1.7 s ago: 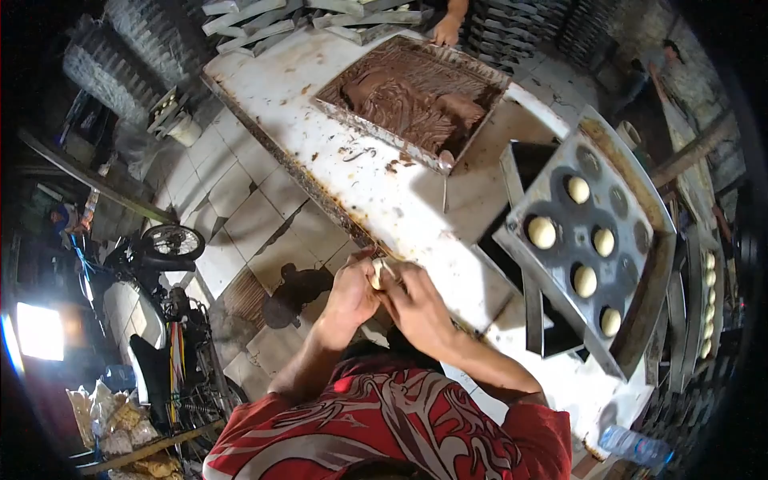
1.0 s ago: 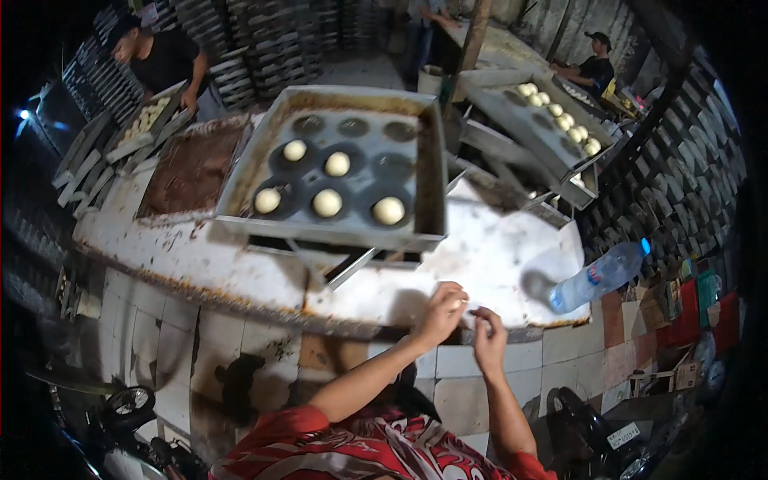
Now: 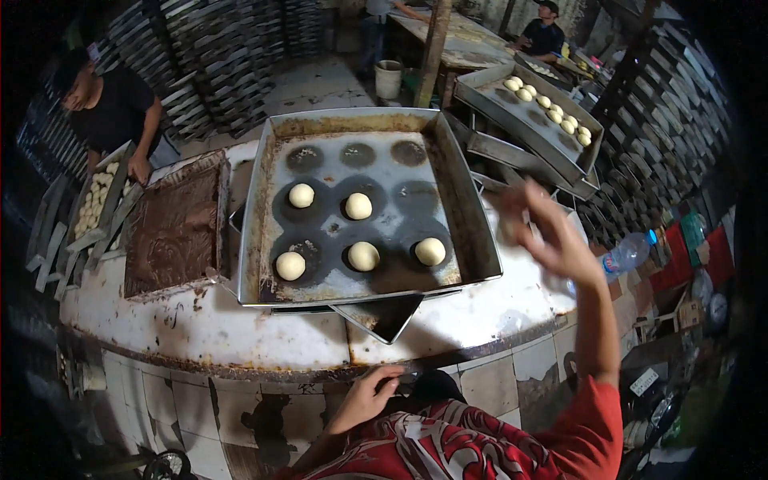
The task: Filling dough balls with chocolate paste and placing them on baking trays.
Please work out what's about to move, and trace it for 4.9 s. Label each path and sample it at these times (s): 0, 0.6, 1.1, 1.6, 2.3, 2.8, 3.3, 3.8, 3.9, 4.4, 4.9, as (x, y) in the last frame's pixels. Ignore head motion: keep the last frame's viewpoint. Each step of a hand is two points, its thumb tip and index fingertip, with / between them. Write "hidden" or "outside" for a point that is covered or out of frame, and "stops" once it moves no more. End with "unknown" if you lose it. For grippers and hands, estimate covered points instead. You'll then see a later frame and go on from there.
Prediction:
pale dough ball: hidden hidden (487, 136) (325, 415) (236, 327) (184, 312) (185, 308) (266, 400) (265, 394) (441, 344) hidden
metal spoon: (221, 281) hidden hidden hidden hidden (179, 255) (232, 273) (224, 282) stops
left hand: (398, 383)/(401, 372) (462, 343)/(466, 329) (431, 387)/(441, 350) (315, 443)/(313, 417) (224, 346)/(223, 324) (158, 318)/(169, 308) (152, 326)/(162, 310) (248, 408)/(230, 377) (251, 409)/(241, 386) (470, 361)/(456, 338) (459, 366)/(438, 339)
right hand: (507, 237)/(500, 219) (558, 132)/(552, 119) (518, 154)/(528, 130) (274, 362)/(274, 379) (203, 271)/(207, 269) (187, 251)/(189, 249) (254, 296)/(244, 283) (237, 407)/(234, 397) (269, 429)/(260, 422) (469, 354)/(470, 341) (495, 333)/(492, 327)

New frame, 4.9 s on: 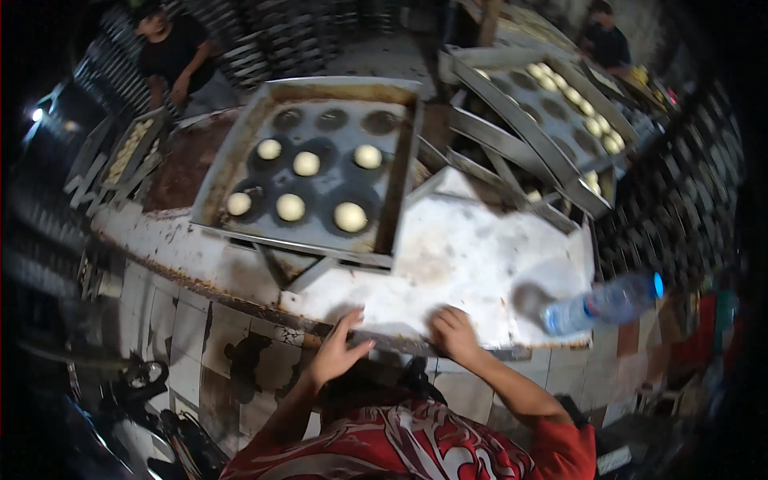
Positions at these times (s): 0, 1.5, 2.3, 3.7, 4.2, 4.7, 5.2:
pale dough ball: hidden hidden (260, 364) (211, 211) (230, 277) hidden hidden
metal spoon: (204, 213) (204, 213) (204, 213) (168, 206) hidden hidden hidden
left hand: (371, 346)/(359, 311) (383, 314)/(403, 302) (242, 372)/(224, 354) (157, 210)/(166, 201) (199, 293)/(201, 282) (273, 323)/(279, 322) (437, 306)/(447, 287)
right hand: (436, 330)/(432, 322) (597, 132)/(596, 127) (190, 344)/(191, 345) (187, 212)/(183, 208) (198, 253)/(202, 254) (253, 341)/(254, 326) (467, 298)/(462, 295)

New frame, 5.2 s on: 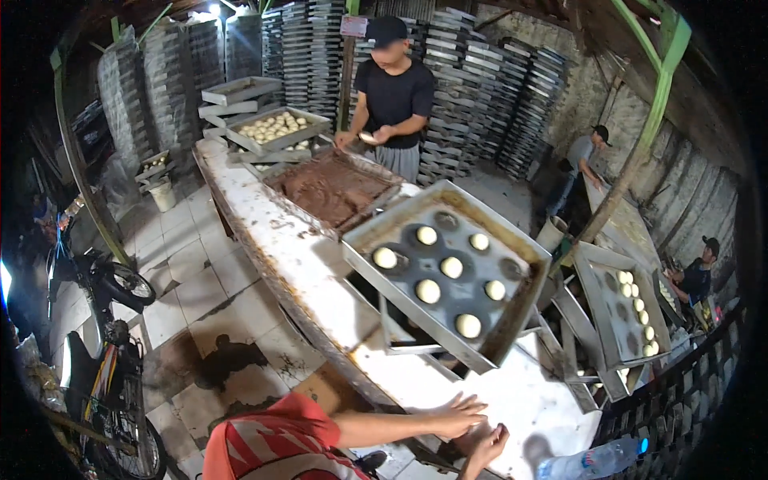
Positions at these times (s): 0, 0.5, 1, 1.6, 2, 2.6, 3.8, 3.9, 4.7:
pale dough ball: hidden hidden hidden hidden (626, 296) (649, 271) (289, 307) (282, 268) (292, 223)
metal spoon: hidden (329, 237) (329, 237) (329, 237) (329, 237) (329, 237) (329, 237) (340, 236) (334, 220)
left hand: (466, 424)/(482, 413) (408, 407)/(418, 401) (349, 357)/(363, 358) (377, 388)/(387, 395) (477, 327)/(484, 343) (465, 225)/(457, 210) (277, 318)/(289, 312) (271, 265)/(286, 263) (286, 219)/(295, 227)
right hand: (496, 427)/(491, 423) (470, 405)/(468, 409) (530, 207)/(542, 195) (611, 196)/(615, 205) (625, 299)/(628, 301) (650, 262)/(654, 248) (310, 260)/(308, 262) (335, 247)/(342, 248) (336, 222)/(337, 222)

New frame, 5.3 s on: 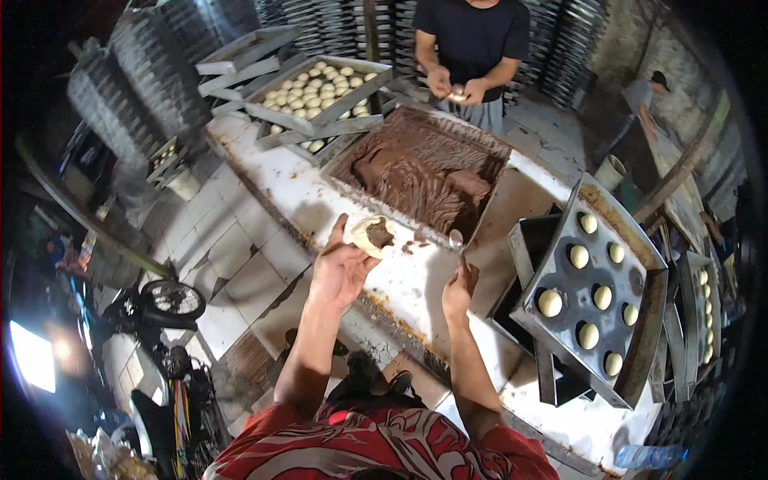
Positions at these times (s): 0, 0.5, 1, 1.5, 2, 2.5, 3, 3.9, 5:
pale dough ball: (374, 235) (392, 390) (557, 431) hidden hidden hidden (660, 297) hidden hidden
pale dough ball: hidden hidden hidden hidden hidden hidden hidden (642, 392) (609, 375)
metal baking tray with dough balls: (698, 318) (698, 318) (698, 318) (698, 318) (698, 318) (698, 318) (694, 313) (649, 281) (617, 277)
left hand: (358, 245)/(355, 216) (394, 380)/(393, 356) (563, 430)/(567, 420) (578, 427)/(589, 409) (530, 437)/(540, 428) (520, 432)/(521, 425) (588, 446)/(602, 442) (634, 376)/(630, 325) (573, 363)/(560, 333)
right hand: (458, 271)/(459, 261) (397, 393)/(404, 387) (559, 444)/(568, 433) (575, 411)/(576, 407) (578, 421)/(585, 420) (675, 271)/(675, 268) (720, 334)/(721, 337) (681, 346)/(679, 338) (602, 381)/(611, 363)

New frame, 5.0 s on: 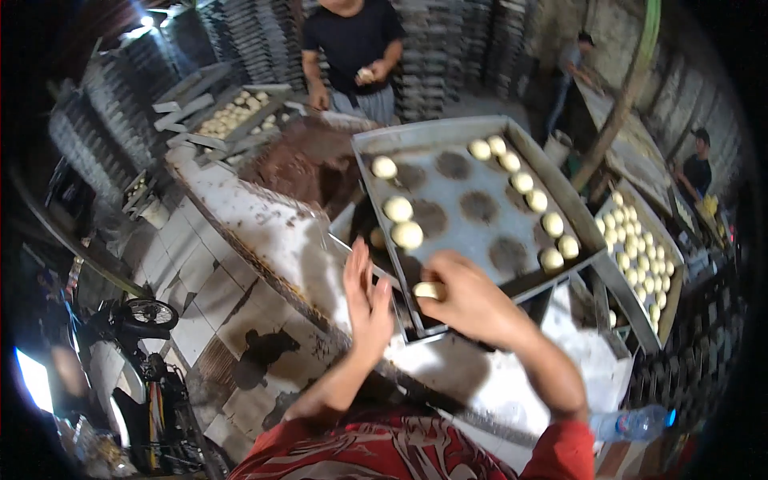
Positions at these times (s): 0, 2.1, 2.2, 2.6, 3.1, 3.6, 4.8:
pale dough ball: (428, 290) (261, 219) (267, 210) (240, 189) (252, 300) (362, 351) (478, 427)
metal spoon: hidden (280, 185) (270, 185) (340, 217) (338, 217) (338, 217) hidden
left hand: (382, 279)/(356, 247) (253, 215)/(263, 215) (256, 209)/(270, 207) (227, 192)/(243, 185) (255, 293)/(262, 280) (365, 354)/(370, 344) (413, 253)/(430, 251)
right hand: (425, 299)/(436, 279) (281, 182)/(283, 186) (272, 183)/(271, 180) (331, 239)/(328, 224) (250, 288)/(255, 283) (373, 378)/(371, 363) (480, 420)/(477, 411)

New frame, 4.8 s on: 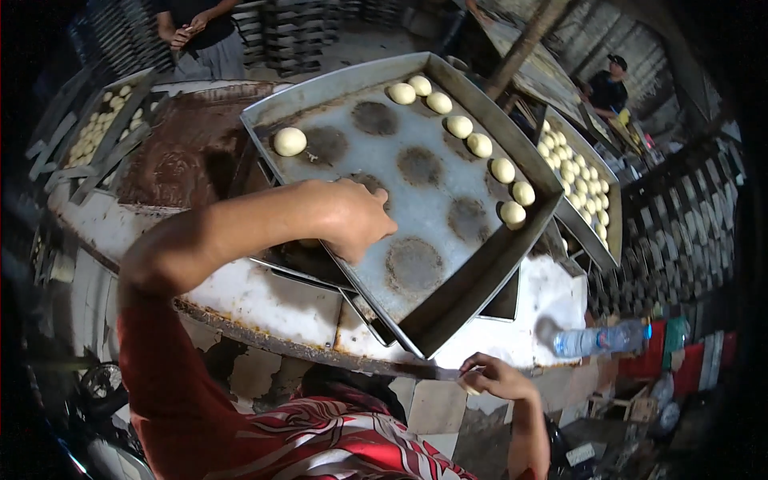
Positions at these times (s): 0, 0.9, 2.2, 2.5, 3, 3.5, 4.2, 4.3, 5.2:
pale dough ball: (472, 386) (418, 259) stops
pale dough ball: hidden (267, 372) (121, 240) (128, 294) (218, 398) (420, 366) hidden hidden (301, 231)
pale dough ball: (328, 196) (328, 196) (328, 196) (328, 196) (328, 196) (328, 196) (331, 203) (324, 201) (239, 334)
metal spoon: hidden hidden (184, 226) (231, 213) stops
left hand: (351, 248)/(368, 237) (258, 378)/(272, 362) (119, 247)/(129, 231) (125, 307)/(126, 273) (225, 385)/(222, 371) (425, 351)/(422, 342) (348, 215)/(351, 187) (341, 205)/(345, 177) (228, 340)/(223, 320)
right hand: (473, 381)/(466, 374) (255, 307)/(256, 304) (204, 238)/(199, 232) (237, 235)/(234, 225) (246, 409)/(237, 403) (429, 391)/(421, 378) (488, 313)/(490, 312) (484, 321)/(487, 319) (385, 346)/(367, 317)

